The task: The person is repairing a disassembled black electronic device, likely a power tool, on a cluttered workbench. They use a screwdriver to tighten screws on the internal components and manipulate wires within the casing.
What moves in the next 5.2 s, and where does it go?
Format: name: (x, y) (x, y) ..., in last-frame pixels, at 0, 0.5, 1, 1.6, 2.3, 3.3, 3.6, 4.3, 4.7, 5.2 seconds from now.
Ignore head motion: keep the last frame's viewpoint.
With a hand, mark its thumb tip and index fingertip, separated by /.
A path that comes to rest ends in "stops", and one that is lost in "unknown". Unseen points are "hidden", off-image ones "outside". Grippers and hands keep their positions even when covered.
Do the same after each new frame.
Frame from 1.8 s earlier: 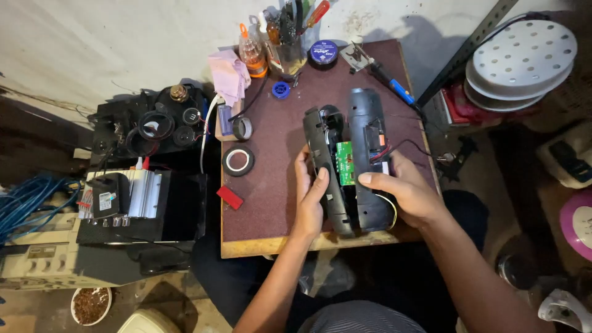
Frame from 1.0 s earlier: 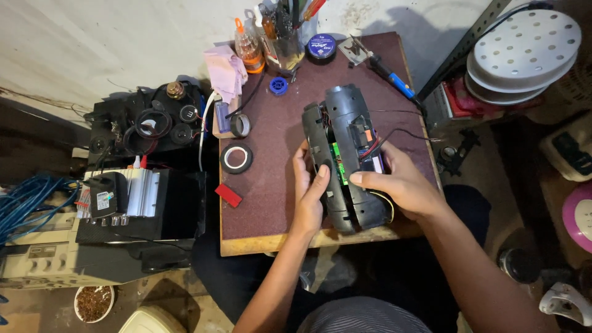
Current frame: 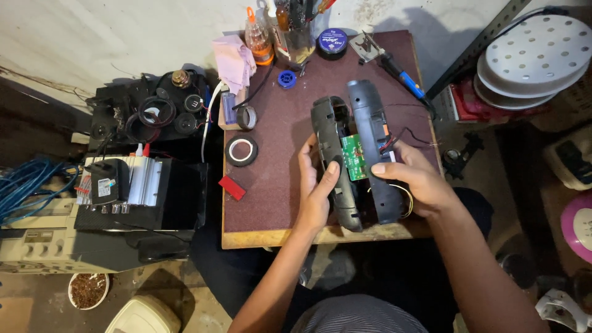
black cylindrical speaker casing with wires: (359, 157) (353, 159) (348, 157) (344, 158) (342, 158) (341, 159) (338, 157) stops
left hand: (339, 161)/(317, 132) (317, 154)/(312, 134) (316, 157)/(312, 134) stops
right hand: (372, 168)/(365, 146) (358, 178)/(364, 142) (349, 178)/(362, 133) (342, 182)/(364, 134) (339, 183)/(364, 132) (340, 184)/(359, 135) (336, 181)/(359, 133) (335, 182)/(359, 137) (334, 183)/(359, 137) (328, 185)/(358, 134)

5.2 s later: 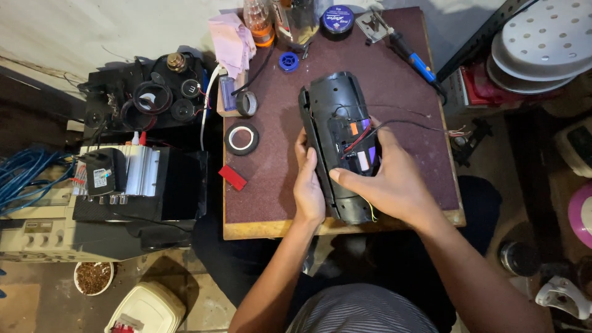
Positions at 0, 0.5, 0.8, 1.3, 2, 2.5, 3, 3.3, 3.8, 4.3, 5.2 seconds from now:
black cylindrical speaker casing with wires: (341, 148) (346, 150) (350, 153) (351, 159) (351, 169) (351, 170) (345, 169) (345, 169) (343, 167) stops
left hand: (319, 148)/(312, 123) (326, 152)/(309, 122) (352, 153)/(317, 119) (361, 164)/(318, 129) (361, 173)/(329, 132) (359, 171)/(333, 137) (349, 170)/(326, 140) (345, 168)/(326, 137) (344, 166)/(323, 135) stops
right hand: (334, 176)/(365, 121) (345, 164)/(356, 133) (350, 167)/(357, 136) (369, 162)/(359, 143) (365, 69)/(358, 70) (342, 110)/(330, 112) (330, 109)/(324, 110) (336, 104)/(328, 107) (332, 108)/(329, 111) (332, 118)/(330, 116) (343, 61)/(339, 54)

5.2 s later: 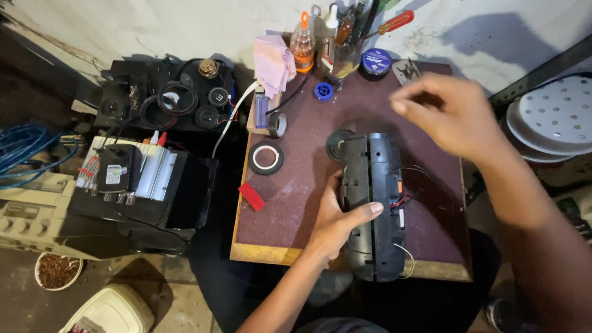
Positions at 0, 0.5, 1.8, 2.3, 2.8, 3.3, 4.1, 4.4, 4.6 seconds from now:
black cylindrical speaker casing with wires: (372, 205) (376, 206) (372, 198) (378, 200) (386, 196) (392, 201) (398, 201) stops
left hand: (377, 206)/(355, 170) (379, 206)/(358, 173) (383, 199)/(355, 169) (385, 190)/(357, 170) (361, 188)/(364, 176) (349, 137)/(366, 135) (354, 158)/(366, 148) (357, 172)/(361, 154) (357, 180)/(358, 159)
right hand: (396, 107)/(392, 99) (397, 219)/(411, 178) (397, 247)/(411, 202) (375, 253)/(429, 223) (388, 246)/(437, 216) (395, 248)/(442, 214) (408, 245)/(449, 196) (414, 243)/(448, 196) (417, 247)/(446, 196)

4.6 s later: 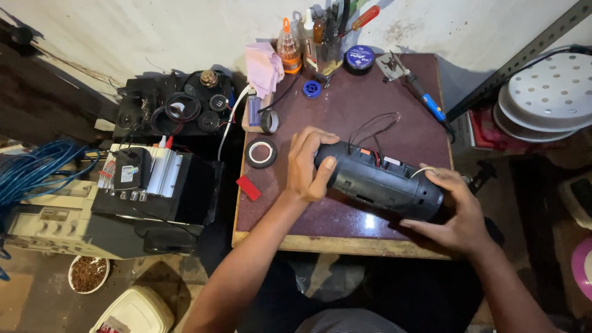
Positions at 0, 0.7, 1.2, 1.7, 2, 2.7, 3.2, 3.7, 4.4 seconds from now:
black cylindrical speaker casing with wires: (379, 182) (382, 178) (380, 175) (382, 177) (379, 174) (379, 172) (377, 168) stops
left hand: (330, 159)/(336, 143) (350, 208)/(340, 142) (346, 207)/(336, 147) (340, 202)/(337, 151) (335, 205)/(334, 147) (321, 195)/(334, 144) (330, 196)/(334, 149) (323, 193)/(332, 150) (324, 197)/(330, 154)
right hand: (404, 226)/(426, 173) (413, 213)/(428, 164) (415, 210)/(427, 157) (417, 209)/(429, 160) (415, 207)/(429, 157) (416, 198)/(433, 154) (411, 191)/(436, 160) (402, 191)/(430, 166) (401, 198)/(428, 164)

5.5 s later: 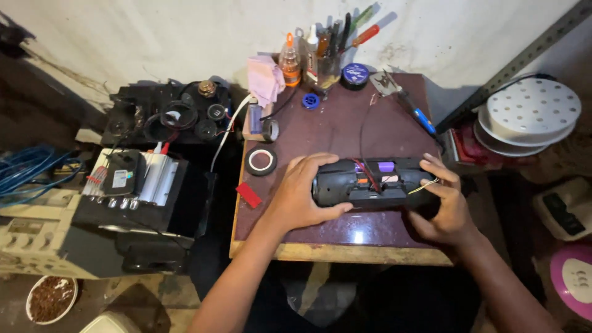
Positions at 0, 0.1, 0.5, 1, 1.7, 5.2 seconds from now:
right hand: (403, 201)/(421, 182) (405, 200)/(422, 185) (413, 202)/(442, 182) (414, 210)/(427, 180) (415, 209)/(428, 184) (172, 93)/(180, 95)

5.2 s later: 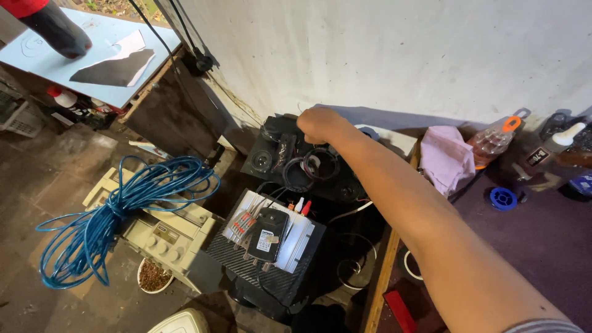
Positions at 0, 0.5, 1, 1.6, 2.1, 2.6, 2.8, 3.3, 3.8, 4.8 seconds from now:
right hand: (311, 131)/(319, 135) (308, 134)/(315, 139) (330, 134)/(328, 141) outside outside outside outside outside outside outside

